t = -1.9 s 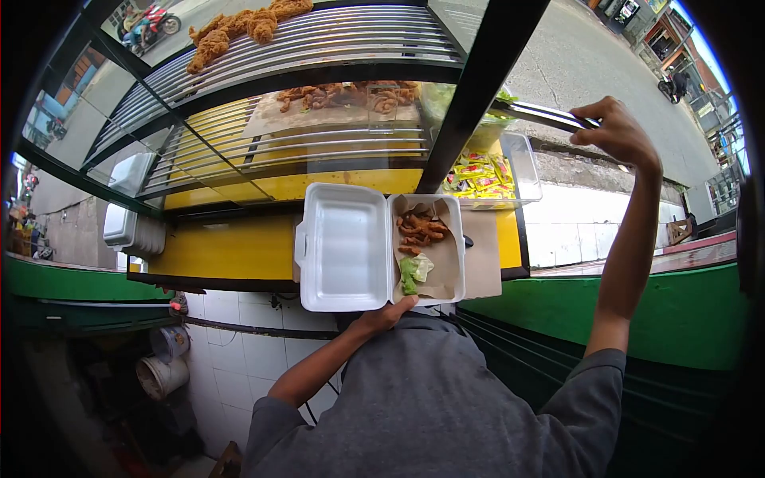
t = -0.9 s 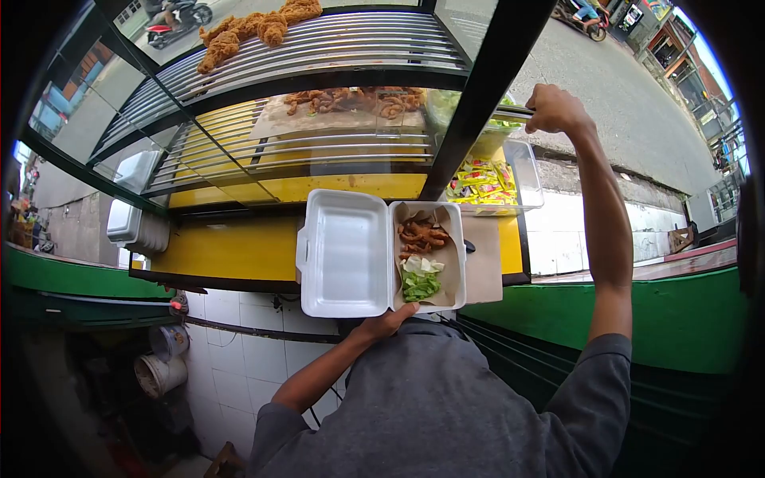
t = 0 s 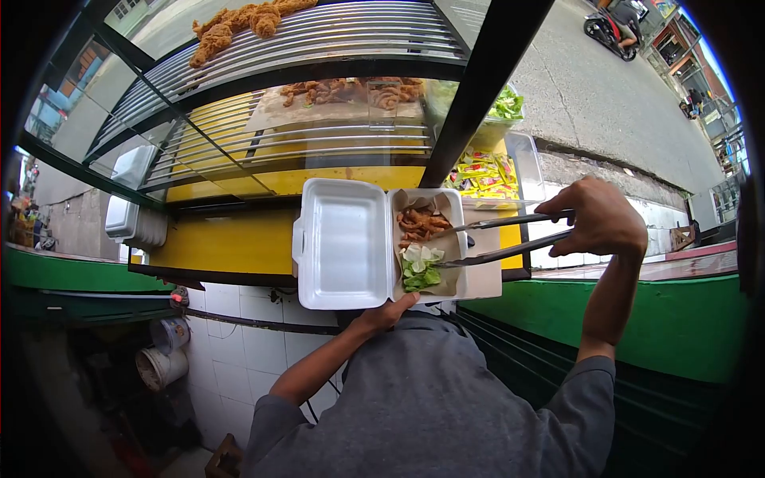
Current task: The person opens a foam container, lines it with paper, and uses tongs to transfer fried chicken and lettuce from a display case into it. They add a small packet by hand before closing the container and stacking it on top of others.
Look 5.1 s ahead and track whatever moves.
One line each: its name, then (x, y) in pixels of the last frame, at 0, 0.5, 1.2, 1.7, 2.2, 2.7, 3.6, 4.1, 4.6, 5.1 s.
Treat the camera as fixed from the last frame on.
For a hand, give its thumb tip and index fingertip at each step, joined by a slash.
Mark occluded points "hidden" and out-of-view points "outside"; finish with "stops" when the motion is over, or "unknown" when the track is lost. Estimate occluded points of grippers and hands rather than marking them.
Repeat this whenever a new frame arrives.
white foam clamshell container: (385, 245) (381, 247) (389, 243) (384, 243) (384, 243) (384, 242) (382, 245) (386, 243) (360, 249) (299, 248)
metal tongs with green grips: (508, 238) (508, 95) (550, 139) (530, 214) (516, 110) (549, 164) (519, 101) (559, 152) (512, 235) (429, 245)
brown paper liner: (447, 251) (446, 255) (452, 251) (448, 259) (449, 256) (450, 256) (447, 267) (451, 263) (429, 271) (367, 265)
portion of fried chicken strips: (422, 223) (416, 224) (425, 221) (419, 221) (419, 223) (419, 220) (416, 221) (421, 218) (397, 221) (332, 219)
portion of chopped lettuce: (420, 268) (416, 266) (424, 265) (421, 264) (420, 265) (421, 263) (419, 264) (424, 262) (403, 265) (340, 263)
left hand: (416, 295)/(415, 291) (415, 296)/(413, 293) (420, 292)/(419, 286) (416, 293)/(413, 289) (415, 295)/(414, 281) (416, 292)/(415, 288) (416, 293)/(415, 282) (419, 292)/(419, 285) (396, 294)/(394, 275) (332, 299)/(338, 290)
right hand: (561, 249)/(546, 211) (517, 112)/(519, 90) (597, 171)/(595, 139) (584, 238)/(576, 195) (548, 126)/(550, 105) (600, 196)/(597, 163) (555, 117)/(556, 95) (607, 188)/(609, 156) (569, 252)/(555, 220) (492, 268)/(482, 225)

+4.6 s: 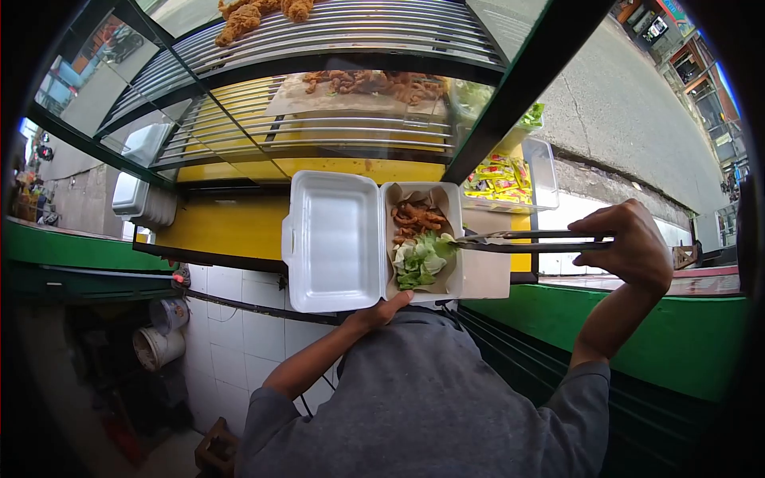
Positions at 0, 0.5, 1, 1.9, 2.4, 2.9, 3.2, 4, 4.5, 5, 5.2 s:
white foam clamshell container: (378, 243) (315, 237) (278, 236) (244, 243) (257, 247) (256, 250) (250, 253) (246, 255) (258, 252) (269, 248) (273, 246)
metal tongs with green grips: (532, 241) (443, 243) (423, 57) (155, 146) (378, 226) (360, 165) (334, 166) (327, 168) stops
brown paper liner: (445, 270) (383, 259) (334, 223) (298, 228) (311, 231) (312, 237) (300, 237) (300, 239) (316, 242) (331, 241) (333, 240)
portion of fried chicken strips: (417, 217) (350, 211) (310, 214) (273, 218) (289, 223) (288, 229) (278, 230) (273, 228) (291, 228) (305, 225) (308, 226)
portion of chopped lettuce: (420, 262) (355, 255) (312, 255) (277, 258) (291, 263) (291, 269) (283, 270) (281, 268) (294, 268) (306, 267) (307, 266)
sliding glass door: (353, 108) (353, 108) (352, 90) (224, 102) (218, 99) (218, 99) (218, 99) (210, 105) (277, 96) (294, 96) (294, 96)
left hand: (411, 290)/(409, 272) (345, 291)/(351, 283) (300, 286)/(307, 276) (265, 285)/(273, 275) (279, 293)/(285, 286) (279, 299)/(286, 292) (271, 299)/(279, 290) (271, 300)/(277, 285) (282, 297)/(287, 288) (292, 295)/(296, 280) (293, 294)/(298, 279)
right hand: (586, 262)/(575, 230) (514, 272)/(507, 229) (420, 150)/(451, 113) (210, 181)/(195, 134) (390, 268)/(403, 250) (365, 177)/(391, 156) (358, 177)/(361, 158) (211, 123)/(161, 111) (347, 114)/(305, 70) (534, 133)/(561, 120) (495, 160)/(503, 155)

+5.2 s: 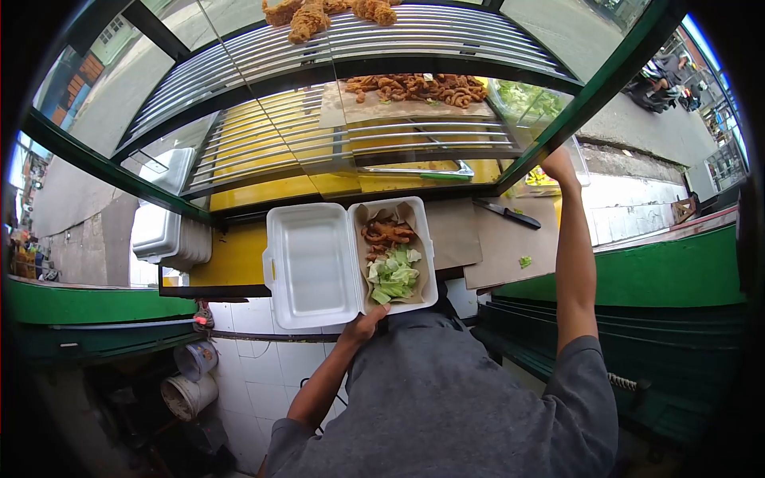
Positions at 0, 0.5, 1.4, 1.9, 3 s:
brown paper liner: (417, 244) (427, 244) (428, 245) (427, 243) (386, 225)
portion of fried chicken strips: (387, 234) (397, 235) (399, 235) (398, 232) (369, 238)
portion of chopped lettuce: (393, 275) (403, 276) (404, 275) (402, 273) (373, 278)
left hand: (385, 306)/(383, 291) (395, 308)/(393, 291) (396, 306)/(394, 291) (392, 303)/(392, 289) (370, 303)/(361, 280)
right hand: (535, 152)/(538, 146) (514, 166)/(517, 158) (515, 157)/(516, 152) (529, 152)/(533, 148) (411, 254)/(411, 250)

